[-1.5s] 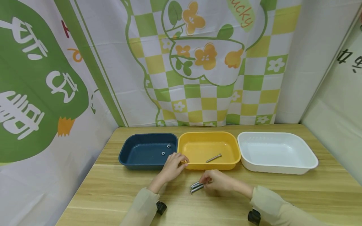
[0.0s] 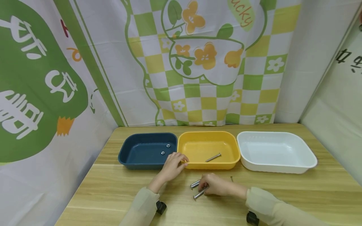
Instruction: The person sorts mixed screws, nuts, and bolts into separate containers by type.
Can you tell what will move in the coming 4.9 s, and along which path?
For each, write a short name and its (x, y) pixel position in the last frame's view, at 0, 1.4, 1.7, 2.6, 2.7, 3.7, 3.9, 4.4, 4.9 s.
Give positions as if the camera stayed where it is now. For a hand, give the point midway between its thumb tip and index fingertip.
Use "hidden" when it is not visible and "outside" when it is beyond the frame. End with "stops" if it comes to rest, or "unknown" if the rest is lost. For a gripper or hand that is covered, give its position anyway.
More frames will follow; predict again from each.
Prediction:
long silver bolt: (200, 194) (200, 188) (200, 185) (204, 174) (205, 173) (211, 161) (213, 158) (216, 153) (216, 150)
right hand: (204, 190) (203, 186) (204, 184) (208, 174) (209, 174) (215, 161) (216, 158) (219, 153) (220, 150)

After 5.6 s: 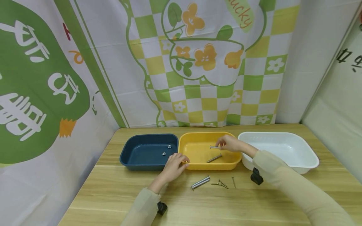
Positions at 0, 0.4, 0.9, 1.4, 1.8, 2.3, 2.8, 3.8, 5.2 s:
right hand: (220, 148) (219, 146) (221, 146) (217, 150) (214, 154) (210, 160) (208, 168) (206, 181) (205, 183)

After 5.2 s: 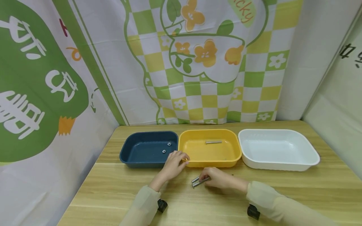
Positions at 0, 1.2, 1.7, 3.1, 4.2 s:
long silver bolt: (201, 182) (202, 185) (201, 184) (204, 177) (209, 161)
right hand: (205, 181) (204, 184) (204, 183) (208, 176) (214, 160)

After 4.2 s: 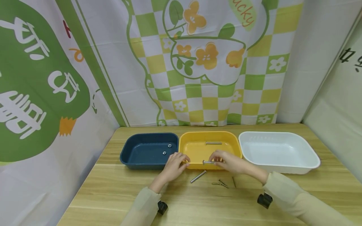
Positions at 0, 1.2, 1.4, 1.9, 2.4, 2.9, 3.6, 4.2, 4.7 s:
long silver bolt: (210, 163) (217, 152) (218, 152) (219, 150) (219, 149) (220, 160) hidden hidden hidden
right hand: (214, 162) (221, 152) (221, 151) (222, 149) (222, 148) (220, 148) (217, 153) (214, 159) (212, 166)

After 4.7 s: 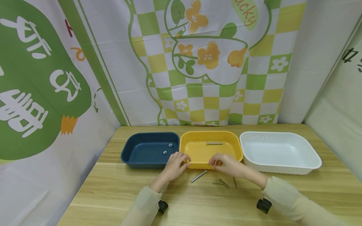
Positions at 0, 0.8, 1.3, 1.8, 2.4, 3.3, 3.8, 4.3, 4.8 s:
long silver bolt: (199, 176) (199, 176) (199, 176) (197, 178) (197, 178) (201, 184) (201, 185) (201, 183) (204, 178)
right hand: (213, 165) (209, 175) (207, 177) (205, 177) (204, 177) (206, 181) (206, 183) (206, 181) (208, 177)

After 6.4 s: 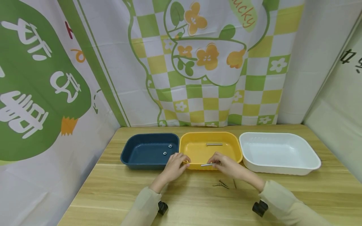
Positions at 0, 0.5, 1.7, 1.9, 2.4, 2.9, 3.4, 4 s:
long silver bolt: (208, 164) (210, 159) (212, 154) (205, 149) stops
left hand: (193, 163) (193, 163) (193, 163) (192, 163) (194, 162) (204, 166) (214, 174) (220, 180)
right hand: (213, 164) (215, 159) (217, 153) (218, 152) (223, 155) (235, 159) (248, 160) (267, 162)

